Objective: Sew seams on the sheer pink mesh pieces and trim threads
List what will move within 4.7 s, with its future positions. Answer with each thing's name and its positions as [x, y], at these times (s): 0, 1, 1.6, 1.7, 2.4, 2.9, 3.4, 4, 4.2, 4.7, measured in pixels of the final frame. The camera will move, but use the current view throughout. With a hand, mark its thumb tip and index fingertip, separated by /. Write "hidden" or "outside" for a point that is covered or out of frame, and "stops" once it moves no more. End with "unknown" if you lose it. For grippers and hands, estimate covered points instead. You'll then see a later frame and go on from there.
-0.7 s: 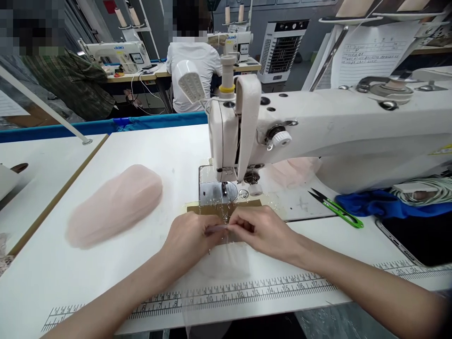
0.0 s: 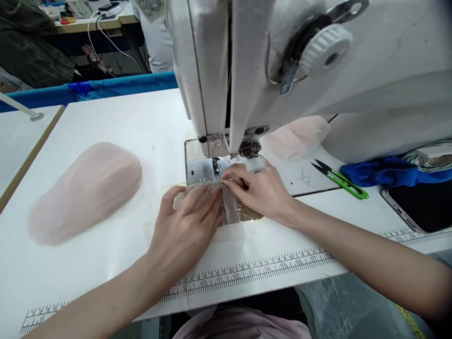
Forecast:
sheer pink mesh piece: [226, 224] [221, 205] [221, 203] [221, 203] [223, 203] [214, 198] [214, 184] [220, 197] [221, 191] [220, 189]
left hand: [218, 208]/[231, 195] [216, 193]/[223, 181] [216, 193]/[223, 180] [216, 193]/[223, 180] [225, 225]/[220, 206] [197, 195]/[208, 207] [213, 187]/[216, 194] [216, 209]/[225, 199] stops
right hand: [230, 178]/[224, 181] [230, 187]/[226, 180] [231, 187]/[226, 179] [231, 187]/[226, 179] [239, 182]/[224, 181] [233, 197]/[227, 194] [234, 173]/[228, 178] [235, 194]/[230, 197] [236, 194]/[230, 198] [237, 190]/[231, 197]

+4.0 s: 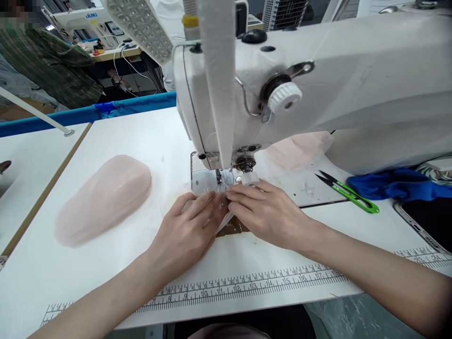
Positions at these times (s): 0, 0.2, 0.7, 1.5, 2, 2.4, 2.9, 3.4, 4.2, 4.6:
sheer pink mesh piece: [222, 207] [222, 201] [221, 199] [220, 191] [220, 190] [220, 188] [219, 185] [218, 185] [218, 207] [213, 200]
left hand: [217, 218]/[226, 210] [215, 220]/[226, 210] [216, 218]/[226, 208] [212, 200]/[223, 188] [212, 205]/[223, 192] [211, 201]/[222, 189] [210, 196]/[223, 185] [220, 206]/[219, 181] [199, 198]/[214, 187] [200, 198]/[219, 186]
right hand: [236, 204]/[232, 207] [236, 205]/[231, 208] [237, 201]/[232, 207] [238, 187]/[231, 194] [238, 189]/[227, 195] [239, 186]/[229, 193] [240, 183]/[230, 191] [242, 182]/[229, 187] [230, 208]/[223, 207] [235, 205]/[221, 201]

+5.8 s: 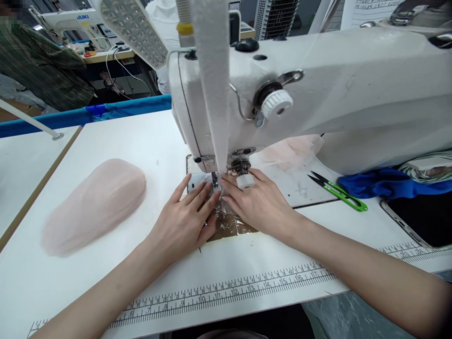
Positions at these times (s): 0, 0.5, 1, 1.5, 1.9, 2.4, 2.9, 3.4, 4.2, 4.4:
sheer pink mesh piece: [221, 202] [221, 199] [220, 195] [219, 194] [219, 191] [218, 189] [216, 185] [214, 183] [238, 238] [199, 250]
left hand: [215, 212]/[221, 193] [215, 211]/[220, 191] [212, 212]/[220, 191] [212, 210]/[221, 191] [211, 208]/[220, 190] [211, 210]/[219, 193] [209, 202]/[216, 185] [208, 195]/[213, 177] [212, 216]/[218, 218] [193, 214]/[176, 240]
right hand: [225, 194]/[225, 186] [223, 210]/[223, 195] [230, 203]/[224, 208] [230, 201]/[223, 207] [231, 198]/[223, 203] [228, 203]/[221, 203] [220, 203]/[221, 194] [220, 197]/[222, 189] [227, 235]/[215, 219] [225, 245]/[213, 222]

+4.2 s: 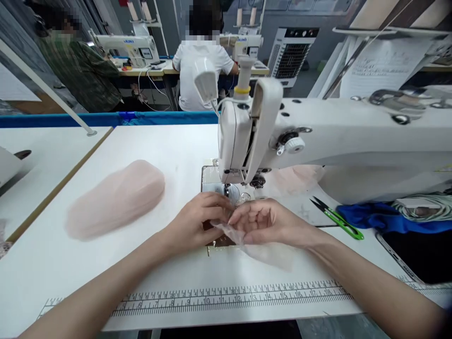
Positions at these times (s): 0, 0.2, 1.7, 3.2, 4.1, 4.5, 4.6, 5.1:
sheer pink mesh piece: [247, 243] [217, 246] [105, 271] [115, 213] hidden hidden hidden hidden
sheer pink mesh piece: hidden hidden hidden [292, 182] [235, 248] [245, 313] [246, 308] [236, 280]
left hand: [226, 221]/[230, 224] [217, 214]/[198, 235] [90, 248]/[87, 260] [158, 245]/[177, 233] [252, 263]/[240, 240] [242, 264]/[230, 309] [240, 250]/[227, 282] [234, 234]/[225, 237]
right hand: [239, 239]/[229, 224] [240, 244]/[228, 225] [152, 236]/[142, 225] [286, 195]/[265, 188] [240, 227]/[244, 233] [255, 277]/[256, 269] [252, 274]/[251, 267] [232, 230]/[236, 232]

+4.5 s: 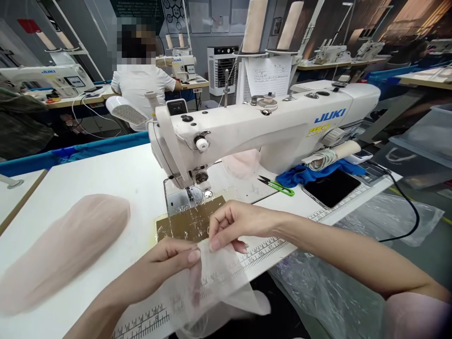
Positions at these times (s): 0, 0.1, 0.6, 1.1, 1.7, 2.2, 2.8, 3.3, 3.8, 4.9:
sheer pink mesh piece: [208, 281] [211, 278] [206, 263] [208, 252] [207, 251] [207, 253] [207, 264] [208, 247] [206, 240] [209, 229]
left hand: [201, 246]/[199, 286] [199, 236]/[195, 268] [199, 228]/[193, 233] [192, 222]/[199, 220] [193, 222]/[199, 221] [196, 227]/[195, 228] [199, 236]/[201, 240] [191, 220]/[192, 210] [195, 218]/[197, 207] [196, 216]/[196, 203]
right hand: [209, 250]/[213, 245] [211, 250]/[212, 246] [193, 224]/[200, 225] [201, 221]/[198, 220] [202, 222]/[198, 222] [204, 221]/[198, 223] [209, 236]/[206, 240] [198, 208]/[196, 213] [202, 205]/[197, 204] [201, 203]/[197, 198]

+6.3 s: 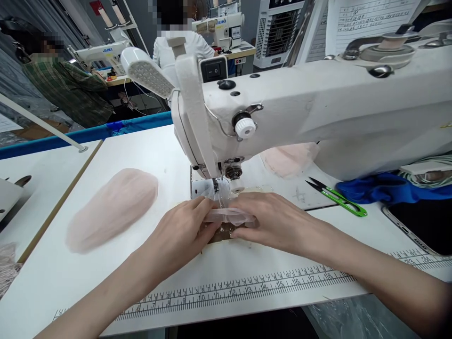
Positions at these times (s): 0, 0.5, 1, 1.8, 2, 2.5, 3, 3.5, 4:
sheer pink mesh piece: [225, 215] [222, 202] [222, 210] [222, 214] [222, 216] [222, 211] [222, 203] [219, 197] [219, 198]
left hand: [213, 217]/[215, 214] [214, 204]/[212, 219] [215, 223]/[222, 218] [213, 221]/[224, 214] [212, 224]/[223, 213] [211, 219]/[223, 209] [210, 206]/[219, 197] [208, 202]/[215, 201] [213, 199]/[207, 219]
right hand: [234, 220]/[239, 222] [236, 194]/[227, 196] [245, 215]/[237, 224] [239, 211]/[234, 224] [236, 213]/[229, 222] [238, 210]/[227, 219] [238, 204]/[224, 203] [228, 195]/[223, 201] [228, 197]/[223, 201]

